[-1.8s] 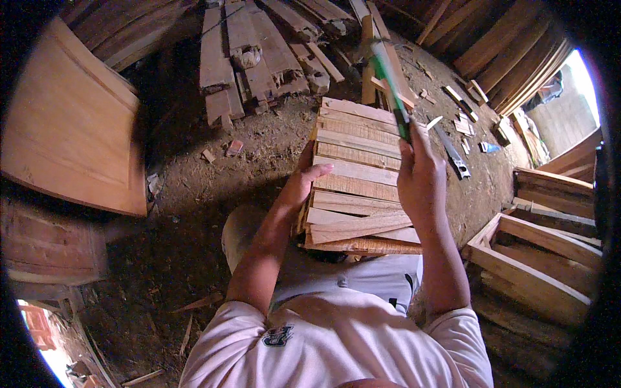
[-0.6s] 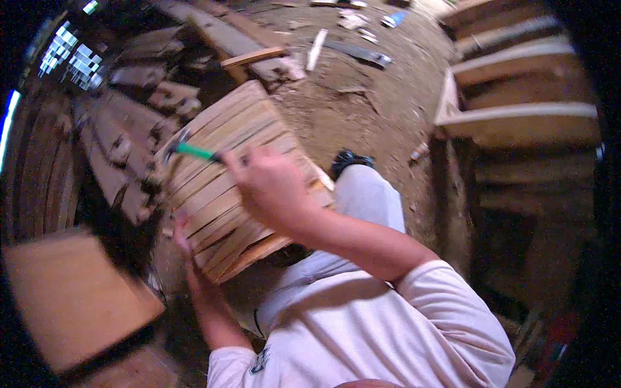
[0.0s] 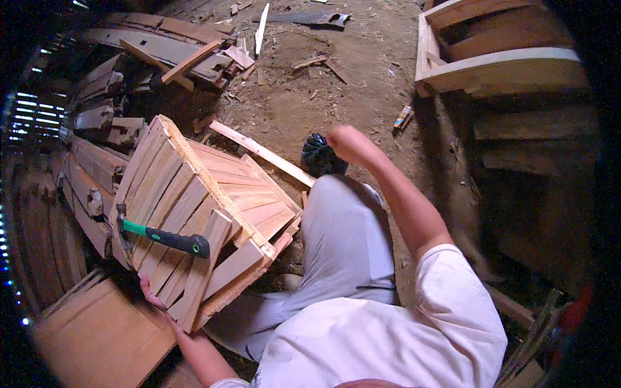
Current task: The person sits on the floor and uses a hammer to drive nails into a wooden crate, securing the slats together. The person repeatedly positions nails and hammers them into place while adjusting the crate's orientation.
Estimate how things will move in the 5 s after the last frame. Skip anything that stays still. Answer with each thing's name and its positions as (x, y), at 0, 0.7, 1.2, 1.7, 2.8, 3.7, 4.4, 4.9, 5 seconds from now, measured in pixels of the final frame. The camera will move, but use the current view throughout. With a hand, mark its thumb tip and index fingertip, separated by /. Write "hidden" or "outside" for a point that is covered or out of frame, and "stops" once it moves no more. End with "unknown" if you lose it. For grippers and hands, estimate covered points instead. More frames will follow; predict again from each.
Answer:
green and black claw hammer: (155, 235) (155, 235) (155, 235) (155, 235) (155, 235) (153, 223) (187, 84) (181, 94) (182, 89)
slatted wooden crate: (202, 219) (198, 217) (184, 220) (179, 234) (163, 245) (163, 245) (178, 224) stops
steel nail: hidden hidden hidden (281, 144) hidden (129, 255) (136, 239) (143, 247) hidden
left hand: (149, 268)/(149, 252) (152, 273)/(152, 259) (156, 256)/(157, 240) (155, 251)/(157, 234) (139, 279)/(131, 270) (124, 258)/(130, 251) (132, 239)/(141, 238) (131, 243)/(141, 241) (127, 244)/(135, 241)
right hand: (333, 146)/(332, 146) (329, 165)/(328, 161) (333, 130)/(334, 128) (291, 125)/(288, 123) (165, 204)/(160, 194) (192, 219)/(183, 208) (195, 119)/(217, 111) (189, 126)/(203, 122) (192, 123)/(203, 120)

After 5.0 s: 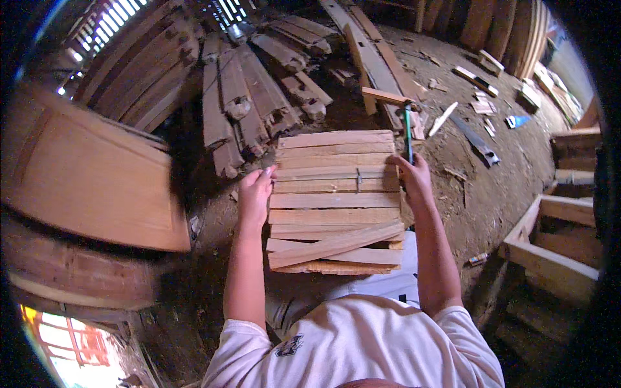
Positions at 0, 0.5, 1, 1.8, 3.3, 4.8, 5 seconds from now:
green and black claw hammer: (408, 132) (409, 134) (407, 136) (436, 170) (437, 174) (432, 146) (429, 150)
steel nail: hidden hidden hidden (377, 135) (390, 151) stops
left hand: (268, 168)/(276, 173) (272, 171)/(280, 178) (266, 172)/(275, 177) (373, 139)/(376, 137) (388, 156)/(383, 153) (391, 157)/(388, 155) (391, 159)/(388, 155)
right hand: (395, 155)/(399, 159) (396, 153)/(401, 157) (396, 155)/(399, 158) (429, 195)/(431, 200) (445, 221)/(446, 214) (448, 204)/(451, 198) (447, 207)/(454, 204)

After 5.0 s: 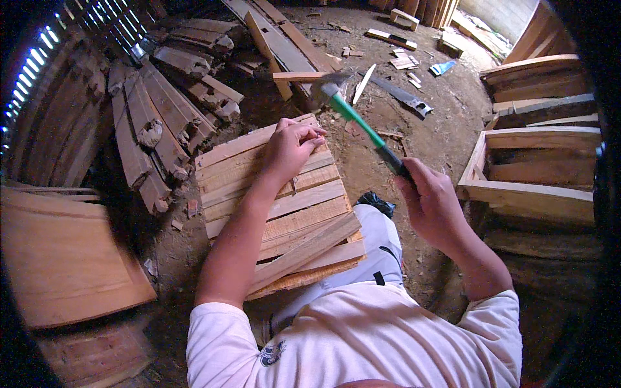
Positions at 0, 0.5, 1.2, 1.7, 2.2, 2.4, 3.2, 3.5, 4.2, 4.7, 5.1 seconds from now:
green and black claw hammer: (365, 127) (374, 142) (376, 111) (364, 135) (395, 97) (375, 121) (439, 82) (425, 71) (381, 144) (397, 110) (383, 132)
left hand: (322, 143)/(318, 139) (297, 139)/(291, 105) (301, 144)/(277, 127) (288, 129)/(277, 127) (287, 126)/(277, 127) stops
right hand: (399, 182)/(406, 176) (406, 196)/(408, 185) (402, 177)/(404, 168) (402, 173)/(408, 170) (409, 169)/(413, 164) (408, 173)/(413, 170) (416, 165)/(420, 161) (429, 154)/(427, 152) (412, 182)/(417, 180) (423, 168)/(427, 167) (415, 176)/(422, 174)

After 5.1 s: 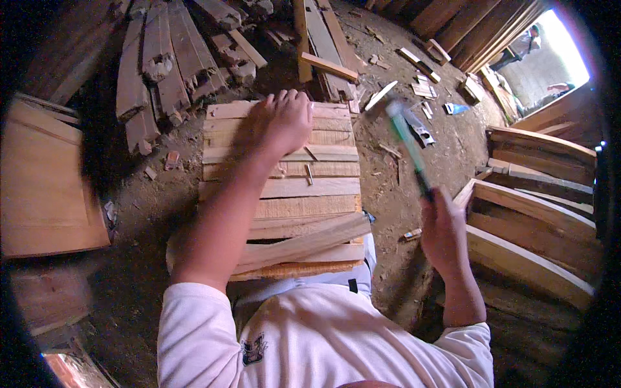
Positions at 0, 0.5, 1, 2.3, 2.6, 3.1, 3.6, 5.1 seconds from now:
green and black claw hammer: (410, 147) (436, 121) (462, 125) (426, 176) (423, 190) (403, 185) (316, 139) (294, 144)
steel nail: (310, 153) (310, 153) (310, 153) (310, 153) (326, 141) (258, 137) (189, 138) (197, 133)
left hand: (311, 102)/(302, 102) (306, 101)/(298, 102) (305, 104)/(298, 104) (293, 85)/(295, 88) (310, 140)/(310, 131) (228, 110)/(226, 107) (189, 140)/(193, 132) (215, 126)/(212, 124)
right hand: (428, 197)/(432, 198) (436, 190)/(437, 189) (439, 191)/(440, 192) (421, 220)/(416, 227) (417, 230)/(412, 237) (404, 223)/(403, 221) (345, 182)/(341, 165) (328, 184)/(323, 165)

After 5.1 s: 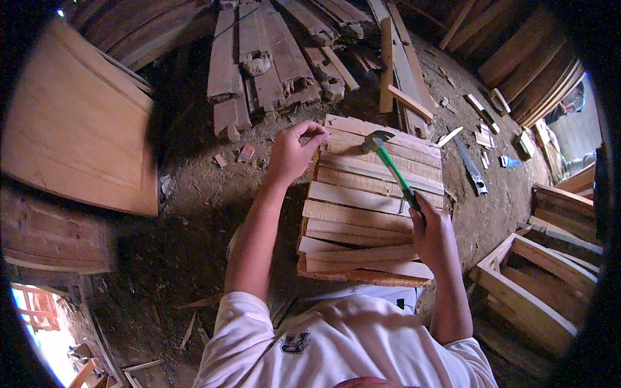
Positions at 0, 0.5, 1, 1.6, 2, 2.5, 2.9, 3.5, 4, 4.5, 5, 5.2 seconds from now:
green and black claw hammer: (394, 171) (394, 168) (371, 148) (371, 135) (371, 139) (375, 139) (380, 137) (365, 152) (385, 127) (409, 120) (366, 158) (434, 118)
left hand: (327, 135)/(322, 132) (326, 137)/(321, 134) (326, 136)/(320, 133) (329, 138)/(322, 136) (328, 138)/(322, 135) (327, 139)/(321, 136) (327, 141)/(323, 137) (327, 180)/(325, 152) (327, 186)/(331, 159) (325, 186)/(331, 153) stops
right hand: (415, 211)/(414, 194) (415, 208)/(415, 195) (400, 192)/(399, 174) (394, 191)/(397, 169) (393, 196)/(396, 172) (398, 192)/(399, 168) (399, 194)/(400, 172) (398, 194)/(395, 169) (405, 189)/(407, 160) (406, 188)/(408, 164) (399, 197)/(398, 178) (418, 185)/(423, 158)

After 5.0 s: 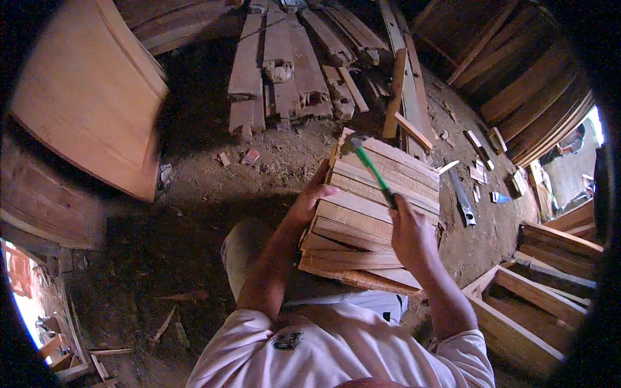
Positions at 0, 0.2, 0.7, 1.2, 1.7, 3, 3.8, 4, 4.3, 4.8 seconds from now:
green and black claw hammer: (374, 172) (440, 143) (369, 172) (383, 164) (437, 136) (368, 173) (430, 270) (410, 293) (398, 306) (400, 306)
slatted wooden crate: (372, 210) (369, 210) (372, 211) (369, 212) (370, 209) (376, 212) (394, 217) (393, 215) (372, 212) (374, 215)
left hand: (334, 193)/(336, 160) (334, 193)/(337, 164) (337, 192)/(340, 159) (332, 191)/(338, 155) (332, 198)/(337, 161) (335, 190)/(339, 169) (326, 160)/(320, 148) (340, 161)/(320, 148) (318, 158)/(297, 143) (323, 159)/(295, 139)
right hand: (399, 211)/(400, 193) (419, 200)/(425, 176) (398, 210)/(400, 193) (404, 203)/(405, 183) (418, 198)/(424, 172) (396, 214)/(399, 179) (425, 286)/(425, 287) (404, 305)/(406, 308) (391, 316)/(396, 318) (387, 274)/(388, 274)

